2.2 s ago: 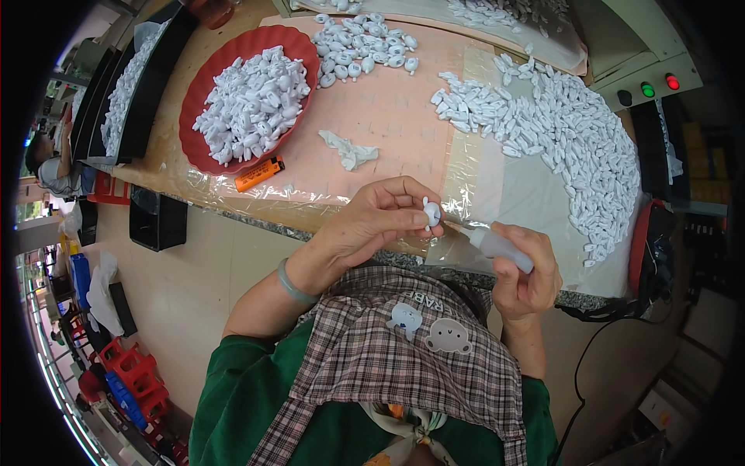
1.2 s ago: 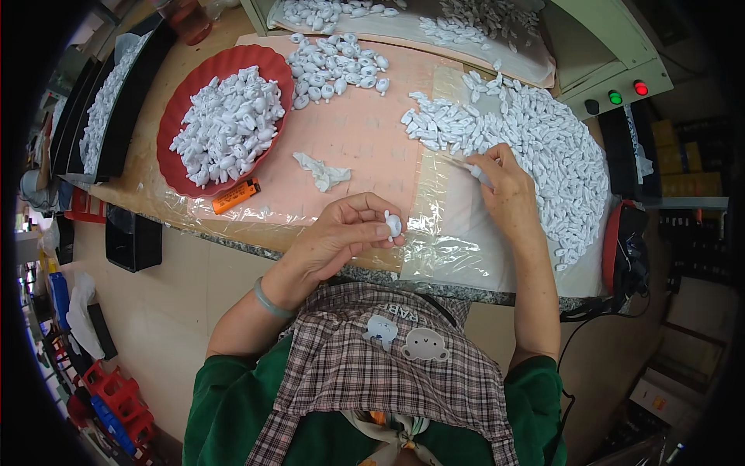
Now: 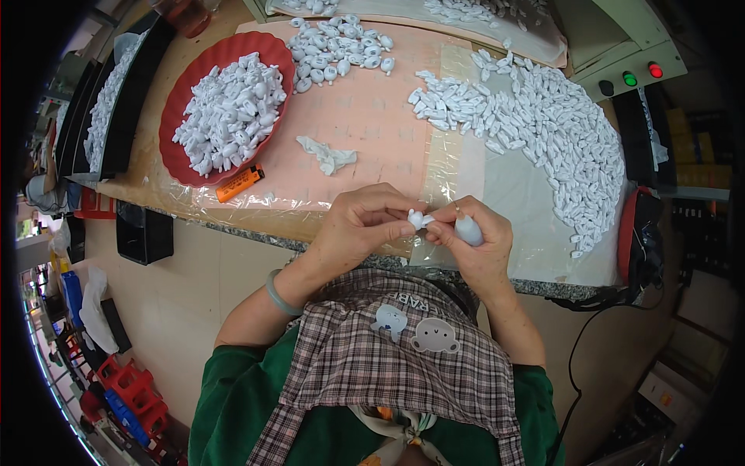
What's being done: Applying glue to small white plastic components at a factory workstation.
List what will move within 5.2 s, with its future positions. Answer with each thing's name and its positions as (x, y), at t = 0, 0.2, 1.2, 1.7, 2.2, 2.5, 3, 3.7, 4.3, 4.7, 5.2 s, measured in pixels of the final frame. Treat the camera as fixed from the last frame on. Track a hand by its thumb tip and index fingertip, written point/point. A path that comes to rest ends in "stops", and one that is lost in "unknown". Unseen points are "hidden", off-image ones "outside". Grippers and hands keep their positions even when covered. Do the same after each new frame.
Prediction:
small translucent glue bottle: (468, 230) (467, 236) (455, 263) (453, 276) (454, 273) (453, 268) (460, 237) (472, 229) (458, 238) (450, 201) (349, 161)
rounded white plastic body: (416, 218) (416, 222) (414, 248) (414, 259) (414, 257) (413, 251) (411, 224) (399, 211) (411, 230) (380, 221) (318, 201)
slim white plastic piece: (427, 220) (427, 222) (428, 249) (428, 260) (428, 258) (427, 252) (426, 228) (413, 205) (425, 226) (394, 217) (325, 187)
left hand: (413, 230)/(422, 205) (411, 233)/(422, 207) (407, 253)/(424, 234) (407, 263)/(424, 246) (408, 262)/(423, 242) (407, 257)/(423, 237) (406, 233)/(417, 203) (384, 197)/(411, 198) (405, 220)/(420, 214) (371, 217)/(388, 202) (304, 202)/(322, 188)
right hand: (432, 223)/(438, 218) (429, 226)/(437, 222) (420, 251)/(433, 243) (417, 263)/(431, 253) (416, 259)/(431, 250) (419, 254)/(432, 246) (424, 234)/(432, 222) (442, 225)/(446, 211) (422, 231)/(430, 219) (412, 209)/(417, 192) (343, 165)/(343, 149)

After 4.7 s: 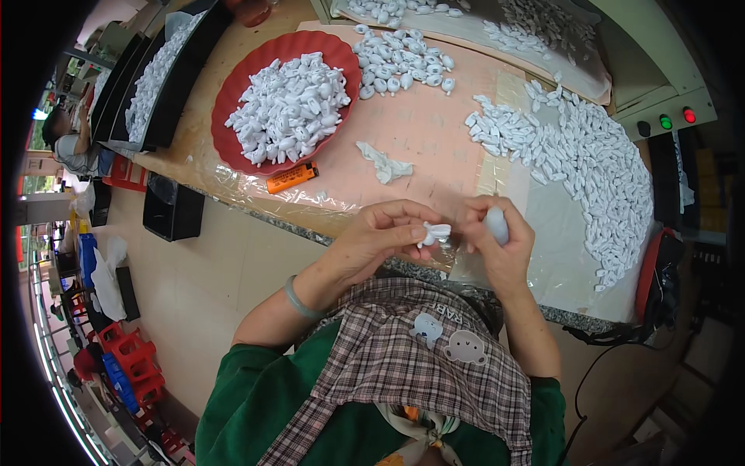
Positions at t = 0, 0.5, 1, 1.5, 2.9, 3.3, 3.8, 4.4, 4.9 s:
small translucent glue bottle: (496, 224) (403, 172) (429, 215) (446, 195) (470, 225) (468, 225) (472, 225) (510, 219) (538, 239)
rounded white plastic body: (428, 234) (373, 207) (395, 209) (376, 200) hidden hidden hidden hidden hidden
slim white plastic piece: (442, 232) (381, 194) (383, 190) (385, 186) hidden hidden hidden hidden hidden
crumpled white tissue: (385, 164) (375, 151) (385, 186) (409, 171) (400, 171) stops
rounded white plastic body: hidden hidden hidden hidden hidden hidden hidden (455, 200) (455, 219)
left hand: (422, 229)/(437, 217) (360, 205)/(378, 194) (381, 204)/(396, 197) (363, 199)/(382, 186) (365, 82)/(367, 65) (442, 83)/(454, 80) (442, 105)/(448, 95) (445, 205)/(460, 188) (444, 221)/(459, 213)
right hand: (460, 226)/(467, 211) (397, 175)/(399, 160) (408, 212)/(408, 198) (424, 194)/(431, 185) (453, 223)/(455, 208) (450, 224)/(453, 209) (452, 223)/(453, 208) (503, 219)/(504, 205) (544, 238)/(555, 209)

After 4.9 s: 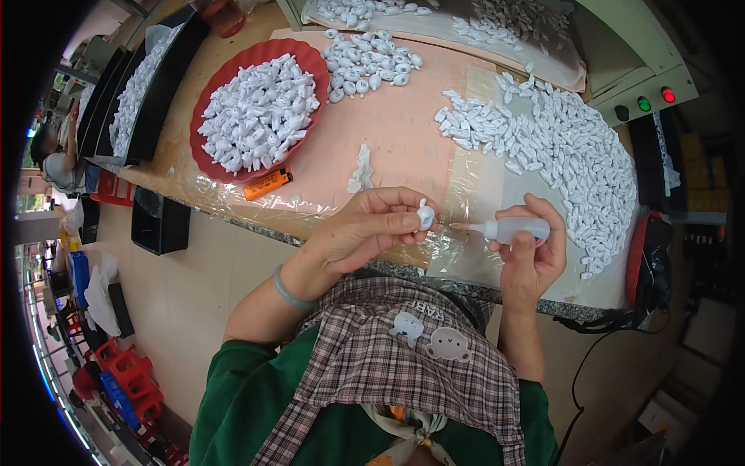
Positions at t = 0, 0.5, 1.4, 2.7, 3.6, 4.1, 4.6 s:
small translucent glue bottle: (512, 230) (505, 246) (500, 250) (492, 258) (524, 192) (486, 142) (512, 182)
rounded white plastic body: (425, 214) (425, 224) (428, 234) (421, 229) (413, 221) (408, 218) (412, 213)
left hand: (413, 217)/(429, 208) (412, 225)/(428, 218) (415, 232)/(433, 225) (413, 228)/(424, 222) (403, 220)/(420, 212) (399, 218)/(415, 210) (405, 215)/(419, 203)
right hand: (517, 228)/(528, 198) (517, 257)/(531, 210) (507, 263)/(519, 219) (494, 272)/(516, 235) (504, 191)/(515, 173) (477, 144)/(489, 132) (486, 180)/(488, 174)

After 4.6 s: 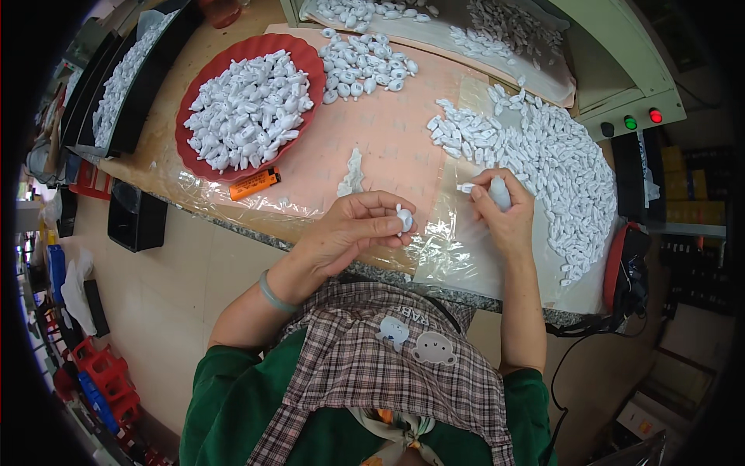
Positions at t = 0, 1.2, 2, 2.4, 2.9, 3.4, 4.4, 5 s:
small translucent glue bottle: (499, 192) (463, 283) (460, 291) (463, 275) (471, 258) (451, 262) (461, 251) (473, 236)
rounded white plastic body: (404, 219) (413, 258) (412, 265) (415, 248) (408, 233) (410, 240) (418, 235) (394, 224)
slim white plastic piece: (466, 188) (423, 265) (420, 272) (424, 254) (424, 240) (425, 247) (432, 240) (406, 214)
left hand: (397, 221)/(410, 210) (410, 274)/(418, 251) (409, 280)/(418, 257) (410, 262)/(422, 240) (405, 248)/(414, 224) (407, 251)/(418, 231) (414, 247)/(425, 223) (382, 210)/(402, 201)
right hand: (475, 189)/(477, 184) (425, 270)/(433, 263) (423, 275)/(431, 268) (431, 258)/(434, 252) (440, 247)/(446, 228) (421, 251)/(430, 236) (429, 245)/(433, 234) (448, 230)/(445, 219)

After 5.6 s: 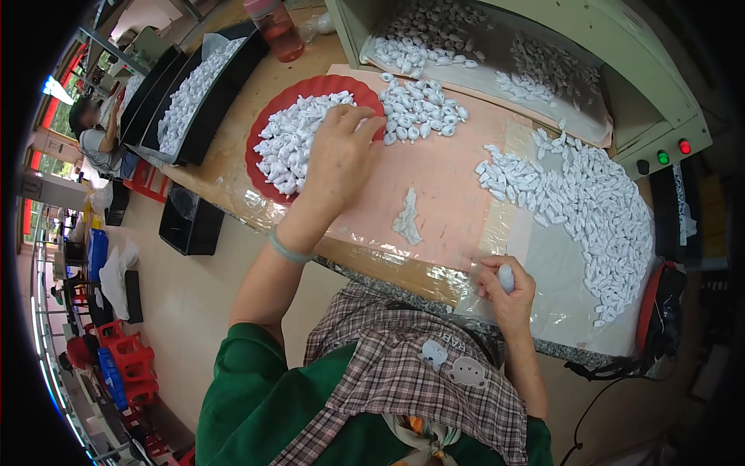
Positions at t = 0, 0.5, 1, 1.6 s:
pile of rounded white plastic parts: (419, 108) (423, 109) (430, 134) (438, 131)
left hand: (372, 141)/(379, 119) (386, 92)/(384, 89) (415, 128)/(419, 123) (388, 188)/(393, 183)

